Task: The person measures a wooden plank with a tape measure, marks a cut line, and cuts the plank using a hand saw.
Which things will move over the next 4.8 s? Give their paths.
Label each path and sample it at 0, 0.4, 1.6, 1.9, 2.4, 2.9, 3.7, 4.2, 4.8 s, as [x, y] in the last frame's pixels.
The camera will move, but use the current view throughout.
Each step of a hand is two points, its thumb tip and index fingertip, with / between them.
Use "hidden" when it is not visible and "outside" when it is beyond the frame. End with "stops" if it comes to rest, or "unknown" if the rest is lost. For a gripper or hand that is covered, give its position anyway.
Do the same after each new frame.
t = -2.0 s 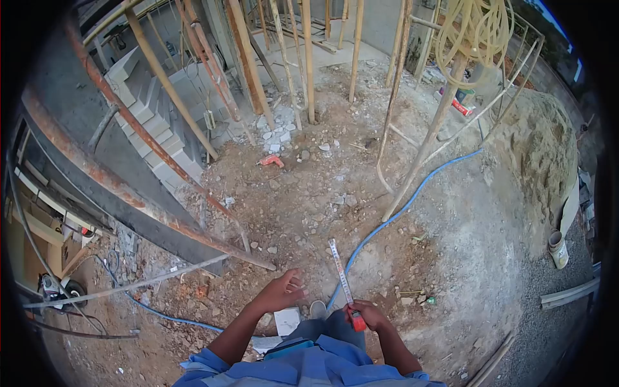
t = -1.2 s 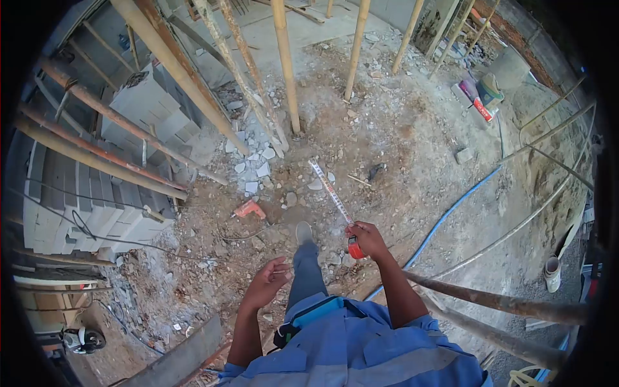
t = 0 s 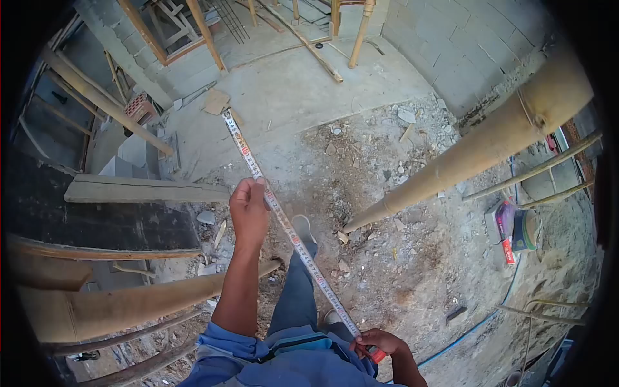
red tape measure: [375, 353] [323, 128] outside outside outside outside outside outside outside
left hand: [261, 180]/[265, 193] [300, 70]/[298, 76] outside outside outside outside outside outside outside
right hand: [356, 339]/[351, 349] [313, 113]/[306, 125] outside outside outside outside outside outside outside

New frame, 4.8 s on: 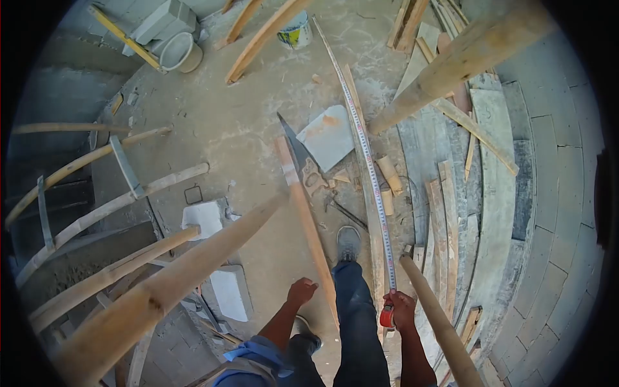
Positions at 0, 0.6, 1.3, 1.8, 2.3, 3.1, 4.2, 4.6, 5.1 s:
red tape measure: [387, 316] [389, 282] [385, 358] [388, 351] [394, 356] [387, 381] hidden hidden hidden
hand saw with wooden handle: [301, 158] [309, 170] [313, 254] [276, 297] [289, 289] [281, 286] [348, 369] hidden hidden
left hand: [318, 283]/[311, 281] [329, 201]/[323, 191] [301, 278]/[289, 266] [279, 320]/[266, 315] [291, 312]/[277, 305] [280, 324]/[262, 313] outside outside outside
right hand: [392, 293]/[385, 301] [393, 263]/[387, 271] [388, 336]/[378, 346] [391, 327]/[382, 337] [397, 330]/[388, 340] [391, 365]/[385, 369] outside outside outside

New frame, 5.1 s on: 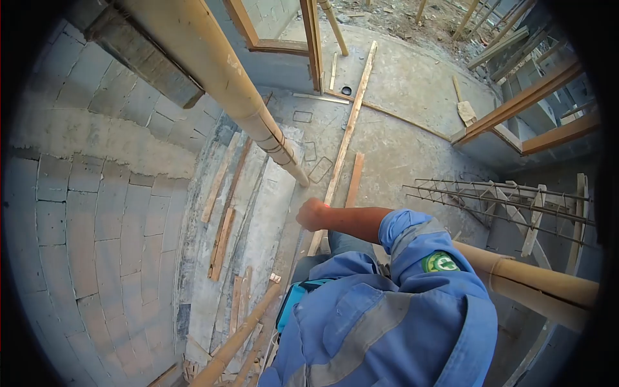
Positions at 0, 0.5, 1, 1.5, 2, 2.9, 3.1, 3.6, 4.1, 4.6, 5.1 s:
red tape measure: hidden [331, 146] [342, 127] [352, 110] [365, 98] [355, 111] [357, 111] [359, 108] [368, 88] stops
hand saw with wooden handle: hidden hidden [337, 169] [355, 157] [383, 130] [361, 142] [363, 143] [361, 143] [362, 143] [367, 126] [363, 109]
left hand: [290, 308]/[291, 311] [316, 245]/[317, 251] [345, 182]/[351, 199] [360, 166]/[365, 183] [396, 148]/[404, 152] [374, 132]/[374, 140] [372, 133]/[374, 140] [369, 134]/[372, 140] [369, 136]/[373, 143] [372, 123]/[373, 127] [352, 100]/[350, 101]
right hand: [309, 227]/[311, 224] [324, 158]/[324, 158] [332, 119]/[336, 119] [341, 113]/[347, 110] [350, 103]/[354, 101] [347, 117]/[350, 114] [349, 117]/[351, 114] [351, 113]/[353, 109] [358, 92]/[361, 88] stops

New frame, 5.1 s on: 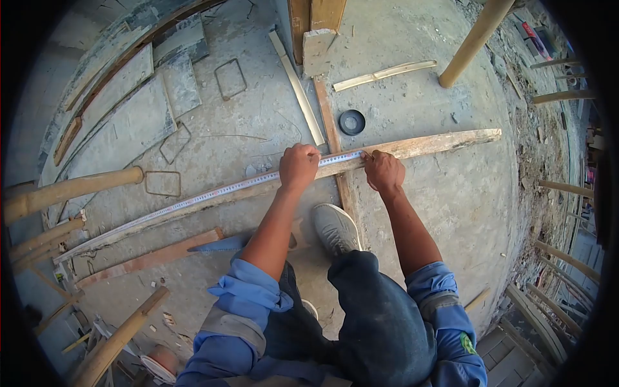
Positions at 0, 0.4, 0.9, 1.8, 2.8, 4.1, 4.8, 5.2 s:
red tape measure: [373, 179] [373, 181] [372, 182] [374, 182] [374, 182] [314, 240] [317, 243] [316, 248]
left hand: [317, 154]/[312, 151] [327, 156]/[322, 155] [327, 155]/[322, 156] [328, 156]/[321, 157] [297, 172]/[291, 165] [234, 245]/[227, 244] [231, 246]/[228, 242] [237, 249]/[233, 245]
right hand: [364, 154]/[374, 163] [364, 155]/[375, 164] [365, 156]/[375, 162] [366, 155]/[375, 163] [364, 155]/[374, 163] [285, 238]/[298, 231] [288, 242]/[298, 235] [289, 245]/[297, 238]

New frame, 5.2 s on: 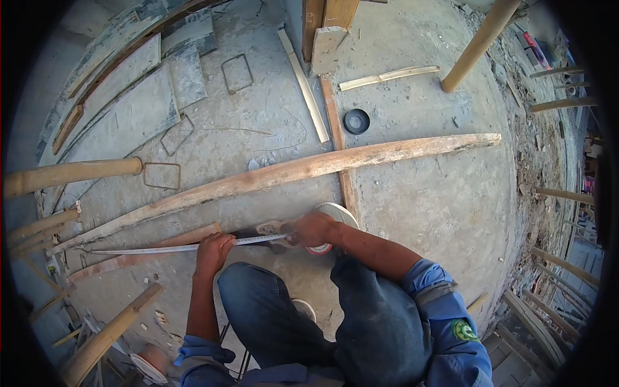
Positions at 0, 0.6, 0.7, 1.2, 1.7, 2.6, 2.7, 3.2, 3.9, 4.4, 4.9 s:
red tape measure: [317, 246] [318, 246] [316, 246] [403, 215] [429, 236] stops
hand saw with wooden handle: [253, 237] [253, 237] [253, 237] [253, 237] [274, 246] [394, 188] [408, 182] [435, 175] [430, 193] [419, 194] [434, 189]
left hand: [236, 244]/[233, 240] [254, 245]/[249, 242] [267, 240]/[264, 232] [250, 238]/[244, 224] [275, 236]/[270, 225] [403, 207]/[409, 190] [402, 199]/[409, 183] [355, 165]/[349, 152] [336, 156]/[296, 154] stops
right hand: [290, 241]/[299, 235] [291, 245]/[291, 232] [289, 246]/[291, 231] [389, 211]/[398, 200] [443, 222]/[453, 224] [412, 221]/[410, 205] [413, 211]/[413, 195] [398, 195]/[398, 191] [388, 203]/[388, 187] [396, 211]/[394, 190] [394, 203]/[390, 183]

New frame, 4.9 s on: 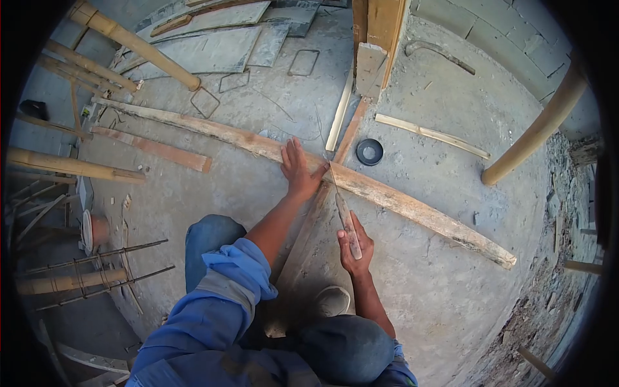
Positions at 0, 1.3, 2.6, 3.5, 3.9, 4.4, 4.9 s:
hand saw with wooden handle: [338, 196] [343, 209] [350, 222] [345, 207] [343, 206] [346, 213] [345, 213]
right hand: [341, 234]/[353, 215] [347, 246]/[358, 228] [350, 254]/[362, 237] [349, 245]/[359, 229] [346, 244]/[357, 226] [350, 250]/[359, 232] [349, 251]/[359, 233]

